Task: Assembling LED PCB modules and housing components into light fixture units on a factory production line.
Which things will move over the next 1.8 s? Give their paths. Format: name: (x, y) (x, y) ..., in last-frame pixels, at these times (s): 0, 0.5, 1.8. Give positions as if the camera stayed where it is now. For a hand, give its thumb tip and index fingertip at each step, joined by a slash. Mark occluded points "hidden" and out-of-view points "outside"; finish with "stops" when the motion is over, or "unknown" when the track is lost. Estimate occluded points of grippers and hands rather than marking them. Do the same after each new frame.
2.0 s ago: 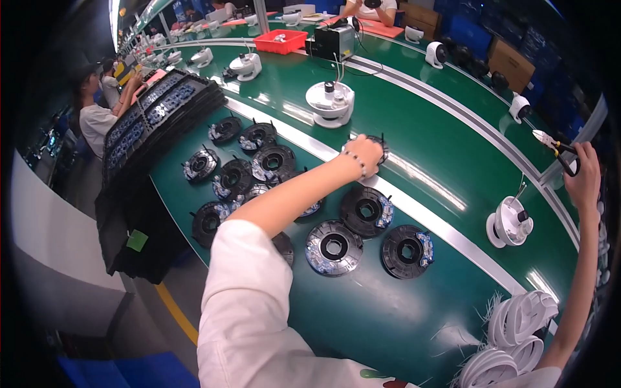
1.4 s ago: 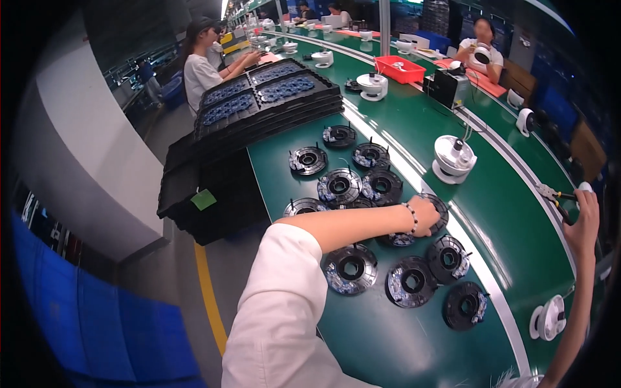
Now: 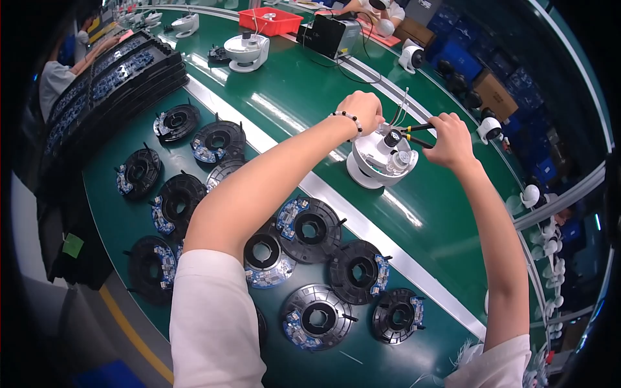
black and yellow cutting pliers: (409, 133) (422, 145) hidden
left hand: (378, 119)/(375, 118) (394, 127)/(391, 126) outside
right hand: (432, 147)/(433, 126) (444, 158)/(448, 141) (502, 282)/(503, 287)

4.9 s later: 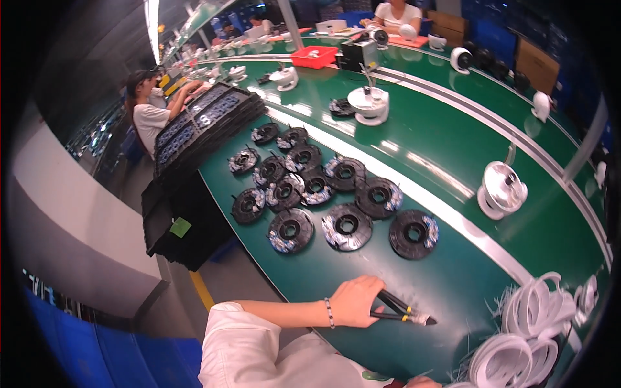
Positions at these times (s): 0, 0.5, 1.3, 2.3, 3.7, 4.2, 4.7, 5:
black and yellow cutting pliers: (403, 312) (396, 311) (164, 117) (167, 112) hidden hidden hidden hidden
white fixture base with wires: (369, 105) (369, 105) (369, 105) (369, 105) (369, 105) (471, 151) (327, 49) (172, 101)
left hand: (382, 306)/(382, 291) (381, 309)/(381, 285) (164, 116)/(174, 127) (171, 117)/(167, 122) (177, 192)/(181, 184) (459, 150)/(457, 153) (328, 57)/(345, 52) (166, 111)/(171, 102)
right hand: outside (396, 372)/(396, 368) (362, 344)/(359, 345) (355, 341)/(355, 344) unknown

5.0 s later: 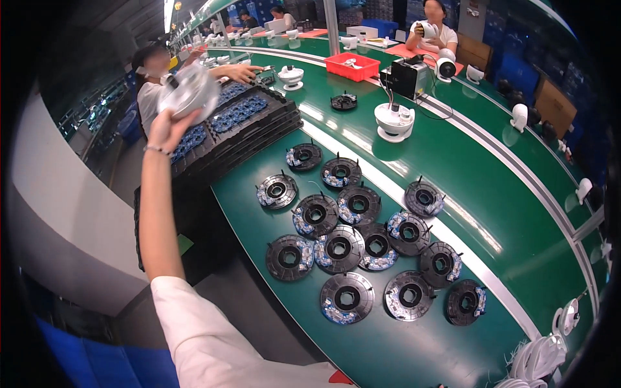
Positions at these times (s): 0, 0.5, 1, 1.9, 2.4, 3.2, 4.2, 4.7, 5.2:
white fixture base with wires: (189, 94) (172, 150) (188, 142) hidden hidden hidden hidden hidden hidden
white fixture base with wires: (394, 121) (394, 121) (394, 121) (302, 84) (144, 151) hidden hidden hidden hidden
black disc with circuit board: (424, 198) (424, 198) (430, 197) (490, 218) (501, 196) outside (480, 357) (479, 347) (480, 372)
white notched plastic ring: hidden hidden hidden hidden hidden hidden outside outside (488, 380)
left hand: (181, 109)/(188, 95) (165, 152)/(169, 146) (192, 125)/(174, 136) (299, 95)/(307, 93) (194, 149)/(196, 142) (398, 358)/(418, 336) (452, 338)/(459, 322) (450, 335)/(457, 319) (444, 385)/(463, 358)
right hand: outside (489, 261)/(495, 246) (435, 197)/(438, 198) (501, 224)/(499, 223) (536, 220)/(532, 218) (427, 372)/(437, 361) outside outside/(465, 377) (448, 386)/(498, 366)

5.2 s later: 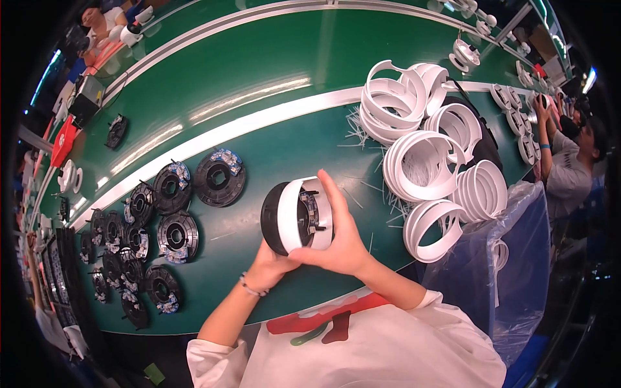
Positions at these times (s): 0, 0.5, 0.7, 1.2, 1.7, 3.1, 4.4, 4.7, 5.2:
black disc with circuit board: (289, 217) (280, 227) (282, 227) (292, 227) (251, 109) (378, 53) stops
white notched plastic ring: (305, 215) (292, 226) (283, 228) (291, 229) (252, 108) (378, 53) stops
black disc with circuit board: (116, 131) (116, 131) (116, 131) (116, 131) (116, 131) (254, 248) (332, 247) (311, 238) (292, 227)
white notched plastic ring: hidden hidden hidden hidden hidden (328, 227) (314, 241) (302, 237) (286, 231)
left hand: (295, 256)/(289, 210) (245, 209)/(278, 198) (226, 212)/(276, 189) (245, 228)/(285, 199) (218, 99)/(235, 95) (260, 226)/(278, 206) (249, 215)/(294, 203) (245, 213)/(286, 201) (238, 224)/(279, 204)
right hand: (292, 257)/(329, 174) (282, 274)/(322, 179) (277, 273)/(306, 183) (282, 274)/(310, 185) (386, 271)/(407, 261) (348, 261)/(337, 257) (295, 278)/(326, 187) (287, 274)/(302, 198) (284, 273)/(286, 198)

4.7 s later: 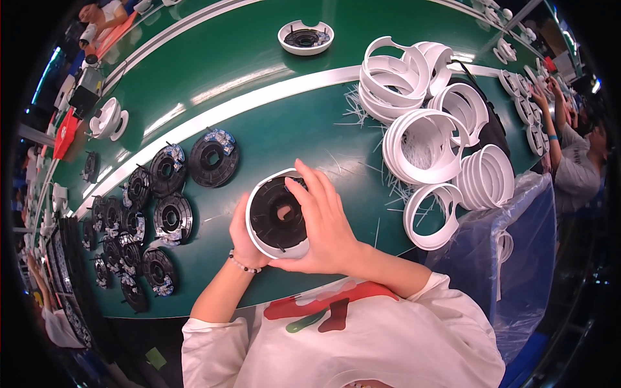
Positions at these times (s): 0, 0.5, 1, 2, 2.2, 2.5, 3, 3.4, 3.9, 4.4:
black disc with circuit board: (281, 212) (264, 203) (270, 203) (249, 55) (370, 17) stops
white notched plastic ring: (282, 214) (271, 211) (272, 208) (249, 56) (370, 17) stops
black disc with circuit board: (213, 158) (213, 158) (213, 158) (213, 158) (213, 158) (234, 162) (257, 207) (254, 211) (288, 183) (271, 208)
white notched plastic ring: hidden hidden hidden (434, 211) (438, 212) (342, 227) (321, 223) (324, 221) (306, 181) (270, 210)
left hand: (239, 192)/(281, 180) (230, 203)/(274, 183) (243, 199)/(278, 175) (216, 56)/(214, 64) (209, 115)/(207, 95) (229, 150)/(226, 129) (236, 222)/(218, 210) (244, 196)/(238, 184) (292, 219)/(266, 180) (232, 184)/(274, 168)
right hand: (279, 255)/(293, 175) (276, 254)/(277, 176) (273, 248)/(291, 160) (409, 234)/(420, 235) (429, 237)/(436, 238) (364, 272)/(360, 264) (329, 269)/(319, 204) (326, 252)/(325, 179) (289, 224)/(337, 144) (275, 253)/(294, 161)

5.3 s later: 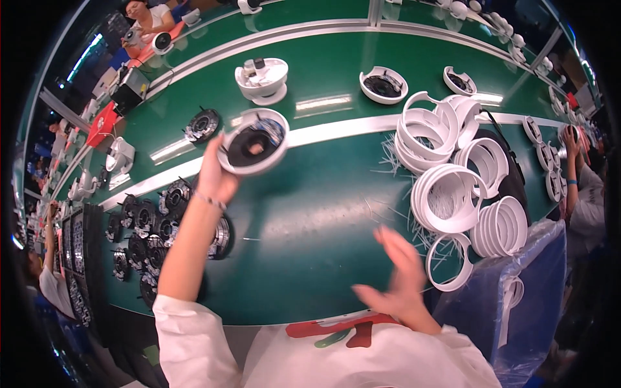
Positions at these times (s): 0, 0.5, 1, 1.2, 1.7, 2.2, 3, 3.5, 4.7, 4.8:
black disc with circuit board: (254, 144) (245, 99) (259, 101) stops
white notched plastic ring: (254, 143) (245, 101) (259, 101) stops
black disc with circuit board: (203, 126) (203, 126) (198, 125) (210, 124) (208, 163) (237, 205) (286, 220) (294, 240) (299, 246) (303, 245)
white notched plastic ring: (450, 261) (453, 256) (451, 273) (439, 263) (374, 276) (337, 242) (312, 227) (299, 243) (308, 244) (310, 243)
left hand: (221, 134)/(245, 131) (210, 104)/(220, 106) (194, 121)/(181, 120) (199, 122)/(188, 118) (202, 168)/(197, 153) (242, 208)/(229, 190) (287, 232)/(267, 203) (260, 220)/(294, 211) (267, 225)/(297, 207) (273, 227)/(300, 211)
right hand: (359, 284)/(385, 245) (432, 271)/(448, 257) (432, 290)/(437, 289) (421, 283)/(425, 283) (380, 308)/(387, 303) (331, 284)/(335, 283) (310, 270)/(346, 186) (306, 286)/(324, 193) (321, 288)/(326, 190) (322, 288)/(328, 190)

